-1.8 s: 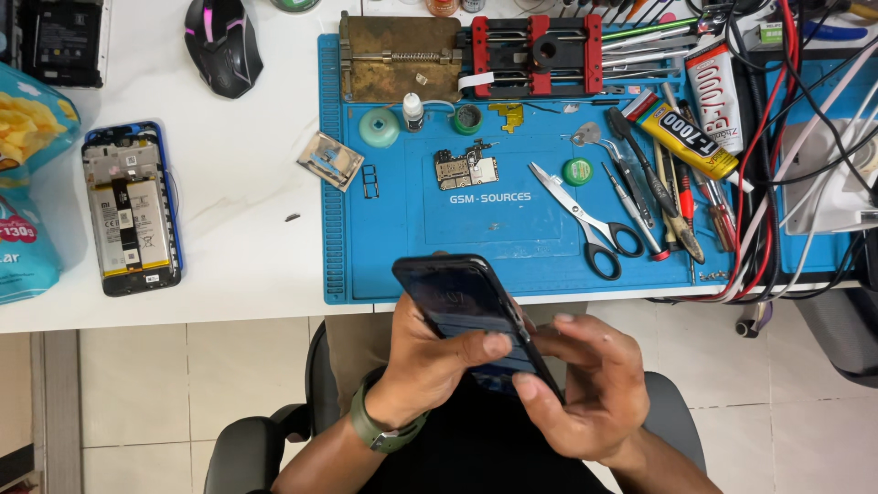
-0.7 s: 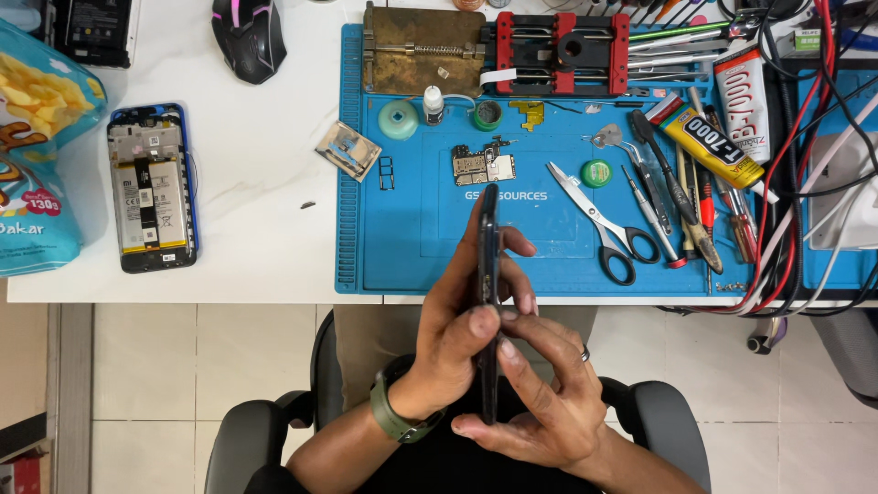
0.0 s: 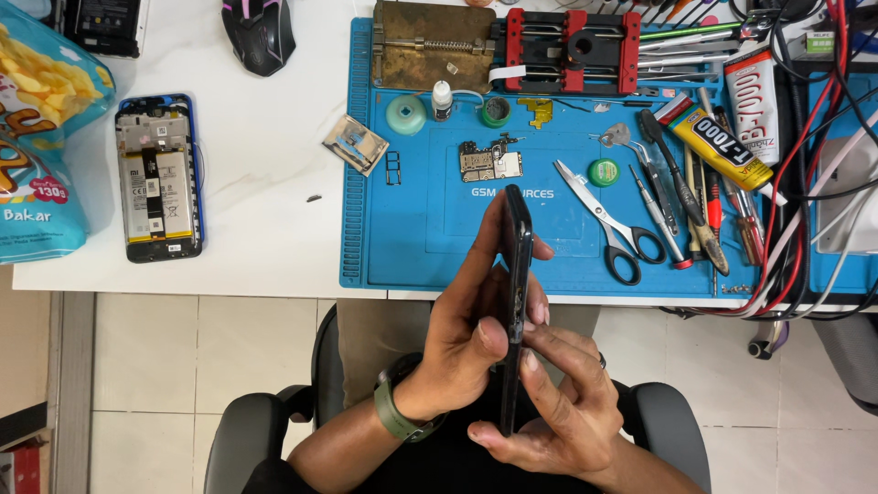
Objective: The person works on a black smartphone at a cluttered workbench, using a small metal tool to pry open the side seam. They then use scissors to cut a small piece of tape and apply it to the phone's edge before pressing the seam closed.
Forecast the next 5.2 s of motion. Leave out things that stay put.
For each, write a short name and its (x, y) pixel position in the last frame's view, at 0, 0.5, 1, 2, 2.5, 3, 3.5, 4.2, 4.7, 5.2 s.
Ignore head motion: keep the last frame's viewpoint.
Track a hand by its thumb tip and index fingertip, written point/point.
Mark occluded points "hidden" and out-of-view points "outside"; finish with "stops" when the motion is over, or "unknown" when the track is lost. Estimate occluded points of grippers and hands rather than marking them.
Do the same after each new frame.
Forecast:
black smartphone: (514, 305) (507, 298) (495, 291) (493, 292) (496, 293) (491, 290) (498, 288) (498, 290) (471, 286) (456, 320)
left hand: (489, 335)/(503, 202) (495, 325)/(484, 197) (518, 323)/(428, 212) (521, 321)/(424, 215) (524, 323)/(429, 220) (520, 318)/(429, 222) (508, 320)/(443, 213) (526, 330)/(438, 225) (499, 329)/(414, 233) (503, 340)/(415, 286)
right hand: (472, 432)/(528, 360) (476, 417)/(529, 353) (548, 334)/(546, 318) (535, 331)/(547, 322) (540, 329)/(545, 317) (538, 325)/(542, 312) (535, 340)/(537, 310) (554, 334)/(553, 322) outside/(565, 479) (514, 485)/outside

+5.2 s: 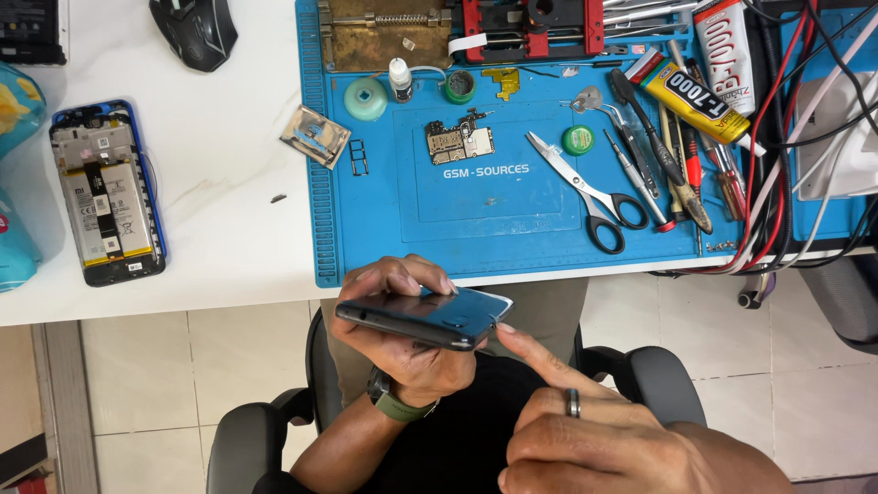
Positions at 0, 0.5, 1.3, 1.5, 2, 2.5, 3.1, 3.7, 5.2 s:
black smartphone: (428, 314) (434, 297) (511, 311) (516, 319) (515, 317) (488, 248) (485, 240) stops
curved metal tweezers: (631, 141) (631, 141) (631, 141) (631, 141) (631, 141) (628, 144) (562, 210) (496, 275) (491, 270)
left hand: (479, 330)/(381, 283) (444, 320)/(392, 252) (494, 330)/(519, 320) (507, 335)/(516, 326) (529, 344)/(527, 312) (462, 253)/(476, 242) (463, 251)/(464, 234) (461, 252)/(463, 234) (458, 245)/(467, 235)
right hand: (497, 485)/outside (554, 481)/(538, 419) (570, 343)/(570, 306) (574, 350)/(573, 312) (577, 351)/(581, 320) (617, 157)/(617, 151) (617, 242)/(617, 247) (501, 290)/(509, 272) (501, 290)/(505, 278)

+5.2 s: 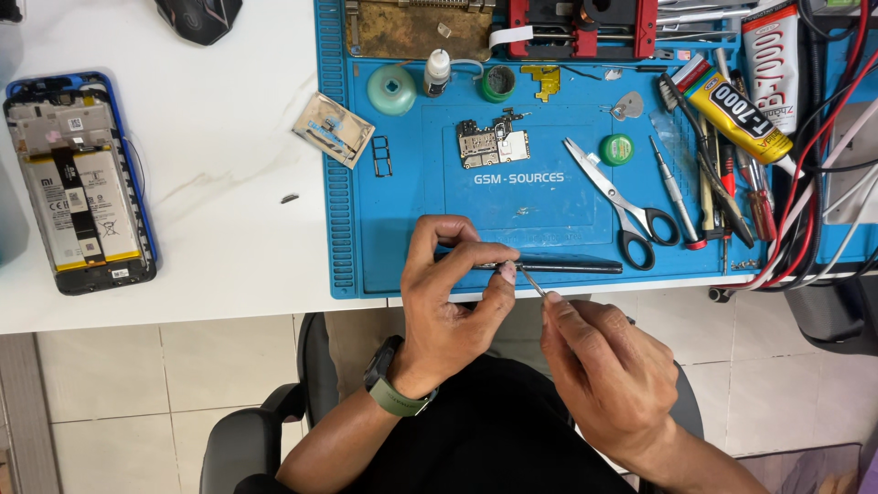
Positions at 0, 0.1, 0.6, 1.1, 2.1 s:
right hand: (543, 312)/(552, 302) (545, 312)/(552, 302) (553, 309)/(560, 302) (553, 307)/(559, 306) (570, 290)/(568, 280)

